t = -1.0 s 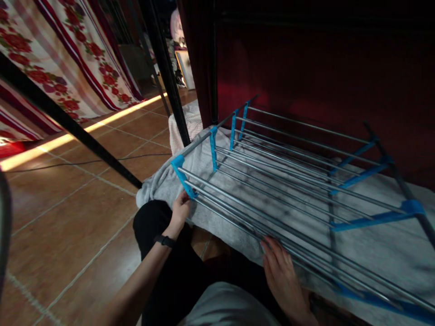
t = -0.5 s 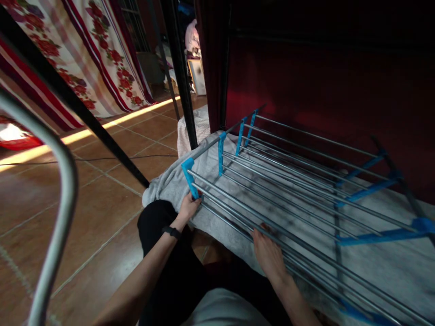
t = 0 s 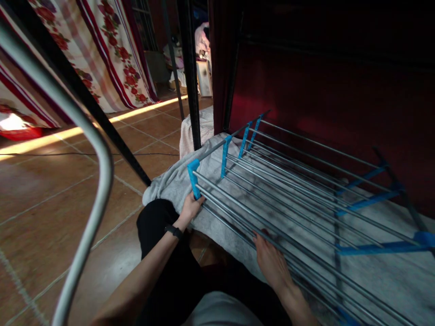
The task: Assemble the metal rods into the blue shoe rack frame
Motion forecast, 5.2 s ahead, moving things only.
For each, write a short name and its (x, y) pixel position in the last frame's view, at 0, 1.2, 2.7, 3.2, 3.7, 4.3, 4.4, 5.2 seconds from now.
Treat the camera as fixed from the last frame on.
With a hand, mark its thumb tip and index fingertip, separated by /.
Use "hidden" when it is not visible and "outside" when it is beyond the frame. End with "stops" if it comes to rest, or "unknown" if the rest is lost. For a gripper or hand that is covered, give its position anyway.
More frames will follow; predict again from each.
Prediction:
right hand: (258, 241)/(251, 238) (194, 198)/(199, 192) stops

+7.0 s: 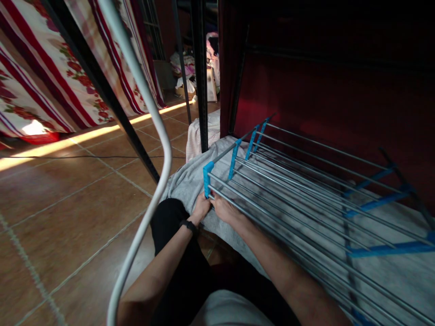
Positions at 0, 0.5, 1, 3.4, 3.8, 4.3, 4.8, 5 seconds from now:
shoe rack frame with blue connectors: (295, 207) (296, 208) (294, 207) (292, 192) (299, 200) (304, 199) (303, 194) (303, 194)
metal rod: (267, 243) (267, 244) (268, 248) (264, 243) (271, 247) (288, 250) hidden hidden
right hand: (211, 200)/(213, 199) (211, 200)/(212, 198) (232, 225)/(232, 220) (256, 240)/(254, 238) (257, 240)/(254, 235) (282, 280)/(264, 274) (327, 187)/(316, 191) (297, 182)/(290, 176)

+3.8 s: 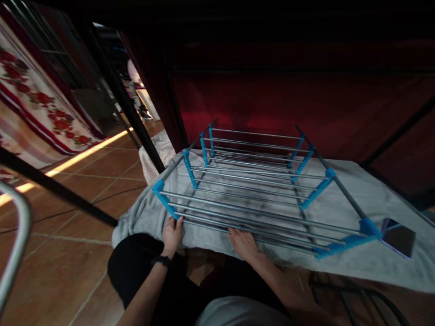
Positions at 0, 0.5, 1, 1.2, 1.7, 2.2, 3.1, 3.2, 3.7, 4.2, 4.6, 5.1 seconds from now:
shoe rack frame with blue connectors: (250, 186) (250, 184) (245, 181) (245, 181) (245, 180) (244, 179) stops
left hand: (182, 219)/(181, 222) (180, 222)/(181, 218) (167, 172)/(168, 171) (171, 154)/(175, 157) (187, 155)/(189, 158) (187, 156)/(191, 158) (189, 152)/(191, 153) (190, 152)/(192, 153) (190, 152)/(192, 153) (191, 153)/(192, 154) (190, 153)/(192, 155) (181, 165)/(186, 152)
right hand: (230, 236)/(229, 232) (238, 257)/(228, 262) (252, 170)/(250, 175) (240, 173)/(235, 170) (219, 173)/(219, 174) (219, 170)/(220, 171) (217, 166)/(219, 167) stops

